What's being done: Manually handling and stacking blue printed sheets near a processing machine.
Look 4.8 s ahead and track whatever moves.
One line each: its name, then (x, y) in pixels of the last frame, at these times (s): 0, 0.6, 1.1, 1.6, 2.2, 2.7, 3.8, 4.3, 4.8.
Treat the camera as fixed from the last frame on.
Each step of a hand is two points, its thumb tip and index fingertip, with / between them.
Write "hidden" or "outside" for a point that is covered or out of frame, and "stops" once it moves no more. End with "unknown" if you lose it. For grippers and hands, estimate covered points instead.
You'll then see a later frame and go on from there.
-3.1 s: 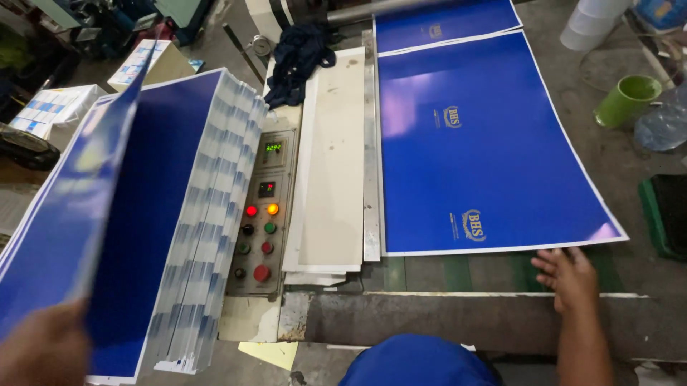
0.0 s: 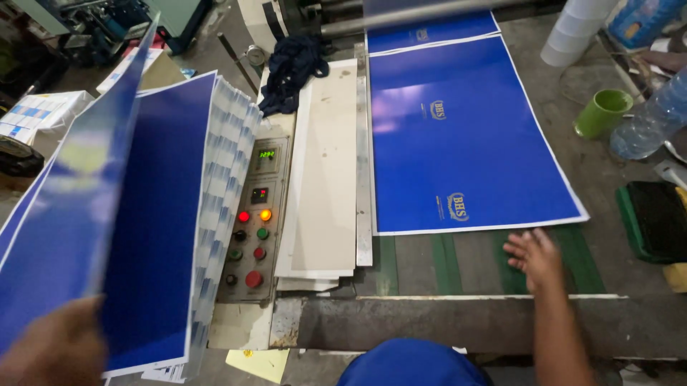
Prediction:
blue printed sheet: (462, 137) (399, 69) (399, 69) (399, 69) (399, 69) (399, 69) hidden hidden hidden
blue printed sheet: (75, 204) (298, 207) (404, 206) (464, 205) (471, 197) (463, 155) (327, 119) stops
blue printed sheet: (156, 214) (156, 214) (156, 214) (46, 253) (108, 271) (148, 283) (424, 199) (458, 201) (491, 203)
blue printed sheet: hidden hidden hidden hidden (20, 257) (20, 257) (20, 257) (35, 262) (20, 301)
left hand: (88, 320)/(84, 324) (422, 248)/(418, 232) (257, 267)/(245, 255) (194, 335)/(153, 356) (231, 305)/(221, 313) (320, 272)/(318, 266) (151, 295)/(155, 290) (97, 356)/(88, 362) (201, 288)/(197, 299)
right hand: (524, 233)/(525, 227) (409, 306)/(402, 283) (506, 277)/(506, 265) (603, 306)/(605, 287) (573, 308)/(579, 299) (536, 253)/(542, 245) (539, 291)/(536, 278) unknown

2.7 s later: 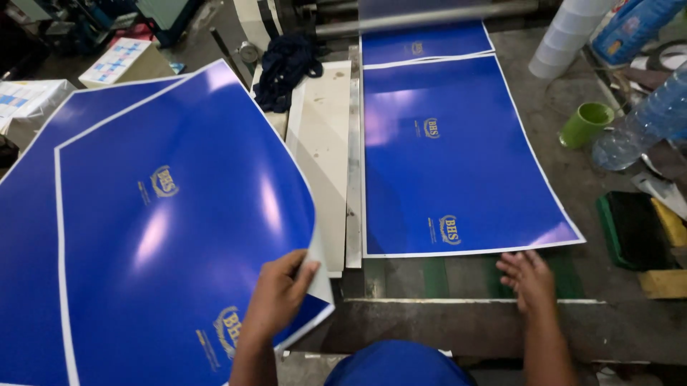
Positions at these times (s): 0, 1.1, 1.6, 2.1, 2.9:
blue printed sheet: (456, 155) (347, 97) stops
blue printed sheet: (182, 231) (415, 202) (447, 205) (478, 209) (449, 158)
blue printed sheet: (32, 214) (32, 214) (31, 238) (44, 253) (172, 240)
left hand: (316, 263)/(314, 258) (142, 282)/(146, 278) (80, 345)/(70, 352) (198, 273)/(192, 285) (293, 272)/(288, 270)
right hand: (519, 256)/(525, 249) (521, 294)/(518, 281) unknown

